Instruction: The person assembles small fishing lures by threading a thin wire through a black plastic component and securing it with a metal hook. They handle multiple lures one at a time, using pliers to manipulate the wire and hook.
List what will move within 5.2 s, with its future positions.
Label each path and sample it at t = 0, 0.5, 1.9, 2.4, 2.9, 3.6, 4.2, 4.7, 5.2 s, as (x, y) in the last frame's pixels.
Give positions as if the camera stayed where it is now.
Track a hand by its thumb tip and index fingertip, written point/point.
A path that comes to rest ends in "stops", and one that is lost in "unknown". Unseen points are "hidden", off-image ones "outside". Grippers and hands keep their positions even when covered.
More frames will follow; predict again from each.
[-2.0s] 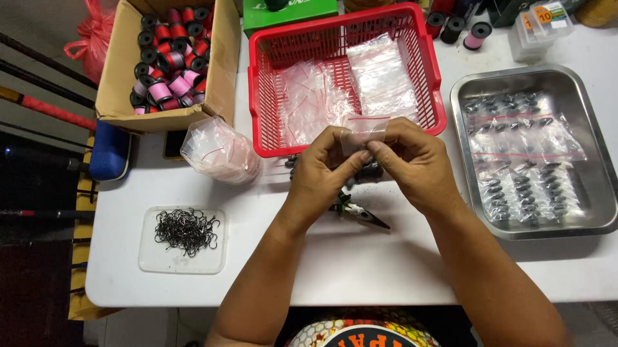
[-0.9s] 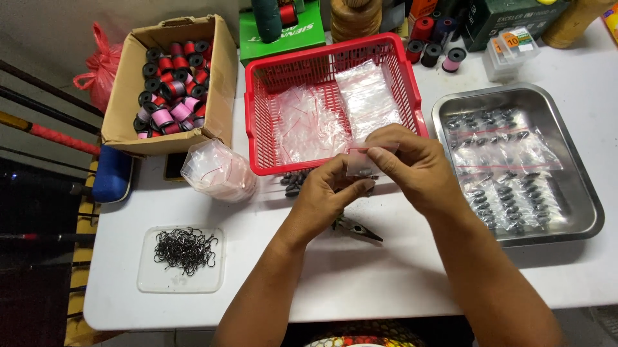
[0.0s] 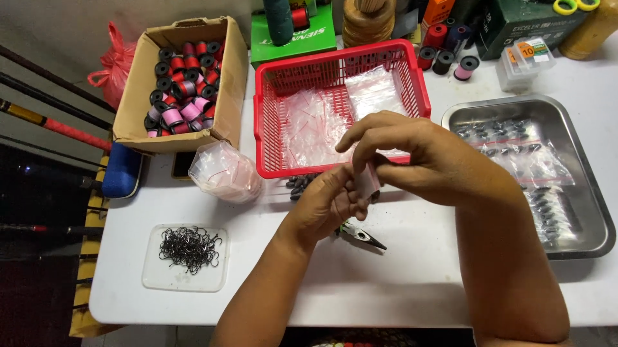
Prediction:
small clear zip bag with black sinker: (367, 180) (352, 168) (451, 186) (406, 160) (371, 181) (372, 183) (371, 177) (377, 173) (365, 178)
left hand: (350, 166)/(370, 176) (345, 165)/(343, 161) (446, 184)/(430, 170) (389, 151)/(393, 163) (356, 168)/(364, 184) (370, 173)/(368, 175) (374, 174)/(373, 170) (357, 166)/(367, 152) (360, 173)/(368, 167)
right hand: (369, 171)/(356, 177) (373, 151)/(358, 126) (442, 193)/(432, 199) (395, 152)/(397, 146) (376, 169)/(365, 168) (372, 176)/(365, 169) (384, 169)/(376, 162) (401, 164)/(391, 157) (375, 184)/(371, 176)

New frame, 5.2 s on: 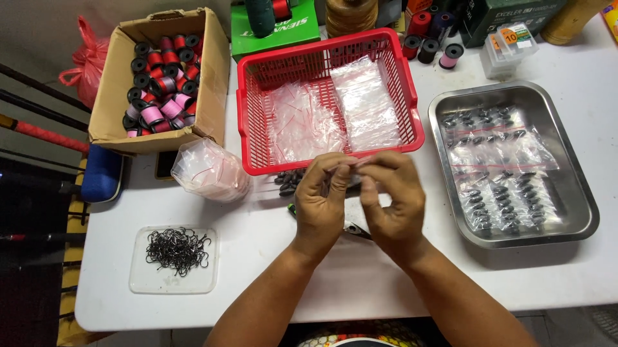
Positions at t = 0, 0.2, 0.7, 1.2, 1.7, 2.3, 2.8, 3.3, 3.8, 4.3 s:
small clear zip bag with black sinker: (351, 172) (357, 172) (360, 174) (358, 175) (352, 176) (362, 175) (361, 174) (360, 174) (388, 198) (417, 192)
left hand: (346, 167)/(354, 161) (357, 168)/(365, 160) (356, 169)/(358, 167) (356, 169)/(356, 169) (363, 172)/(355, 167) (346, 164)/(355, 162) (350, 167)/(352, 167) (353, 172)/(355, 164) (386, 200)/(389, 194) (381, 203)/(368, 171)
right hand: (362, 178)/(358, 170) (361, 167)/(369, 161) (361, 172)/(361, 167) (360, 172)/(359, 165) (367, 167)/(356, 162) (378, 162)/(366, 156) (374, 167)/(363, 160) (364, 180)/(360, 150) (382, 201)/(389, 204) (416, 203)/(410, 201)

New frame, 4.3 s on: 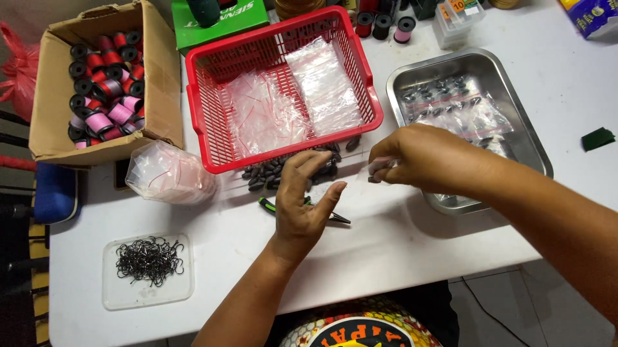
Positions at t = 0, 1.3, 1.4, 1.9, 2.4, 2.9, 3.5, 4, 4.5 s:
small clear zip bag with black sinker: (380, 169) (433, 120) (432, 120) (426, 124) (424, 133) (424, 135) (422, 133) (443, 135) (434, 140)
left hand: (343, 184)/(327, 154) (300, 281)/(294, 266) (300, 280)/(293, 265) (300, 277)/(295, 262) (302, 278)/(297, 262) (302, 278)/(298, 263) (302, 276)/(296, 261) (304, 279)/(298, 259) (305, 281)/(298, 262)
right hand: (380, 180)/(375, 178) (432, 117)/(423, 114) (430, 116)/(421, 113) (425, 140)/(417, 119) (422, 142)/(419, 130) (419, 141)/(417, 127) (422, 147)/(415, 129) (506, 94)/(488, 79) (440, 144)/(431, 129)

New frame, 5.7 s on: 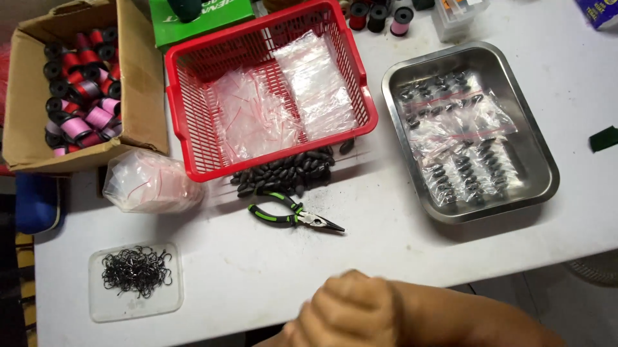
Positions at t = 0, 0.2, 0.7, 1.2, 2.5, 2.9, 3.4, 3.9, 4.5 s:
thin fishing line: hidden hidden hidden hidden (381, 133) (376, 129) (355, 142) (353, 146) (301, 183)
left hand: (323, 343)/(330, 331) (353, 304)/(323, 296) (280, 297)/(280, 291) (243, 271)/(257, 289) (228, 246)/(232, 236) (231, 243)/(232, 218) (278, 208)/(277, 203) (286, 191)/(281, 190) (298, 186)/(299, 177)
right hand: (319, 315)/(315, 306) (318, 306)/(274, 310) outside (281, 284)/(281, 249) (409, 138)/(392, 133) (396, 132)/(385, 129) (368, 141)/(364, 139) (367, 148)/(362, 143) (301, 189)/(295, 181)

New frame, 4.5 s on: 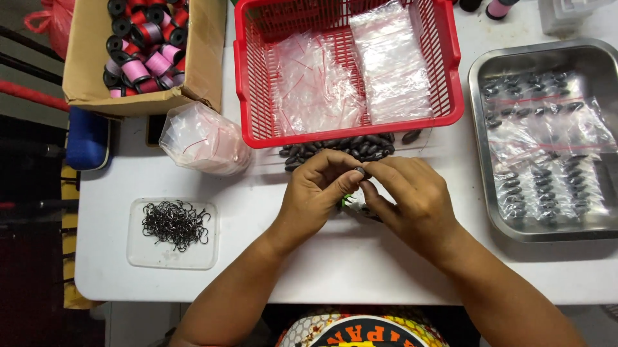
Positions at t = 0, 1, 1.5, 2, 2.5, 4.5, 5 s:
left hand: (362, 171)/(362, 161) (358, 169)/(370, 172) (362, 174)/(362, 167) (360, 173)/(357, 164) (356, 171)/(351, 163) (363, 181)/(358, 166) (362, 180)/(360, 168)
right hand: (365, 175)/(363, 165) (365, 178)/(366, 168) (366, 178)/(364, 165) (369, 176)/(363, 167) (370, 182)/(375, 189) unknown

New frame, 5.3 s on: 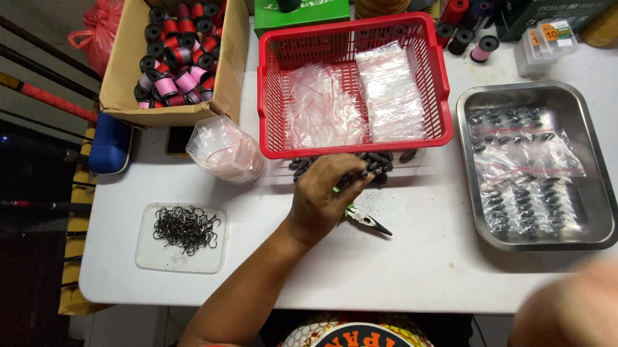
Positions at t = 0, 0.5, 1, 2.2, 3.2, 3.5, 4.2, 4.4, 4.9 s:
black oval sinker: (364, 173) (358, 152) (362, 152) (346, 154) (357, 162) (359, 166) (367, 177) (367, 180) (368, 182)
thin fishing line: hidden (418, 144) (415, 141) (413, 141) (408, 149) (390, 160) (377, 177) stops
left hand: (368, 177)/(364, 167) (365, 153)/(358, 143) (372, 153)/(355, 150) (356, 154)/(343, 151) (361, 163)/(357, 155) (365, 166)/(359, 159) (372, 180)/(365, 172) (373, 183)/(367, 176) (374, 183)/(368, 177)
right hand: outside (417, 147)/(433, 135) (416, 147)/(428, 135) (416, 145)/(426, 134) (425, 154)/(421, 145) (412, 153)/(404, 154) (393, 164)/(382, 166) (393, 167)/(378, 174) (385, 174)/(373, 179)

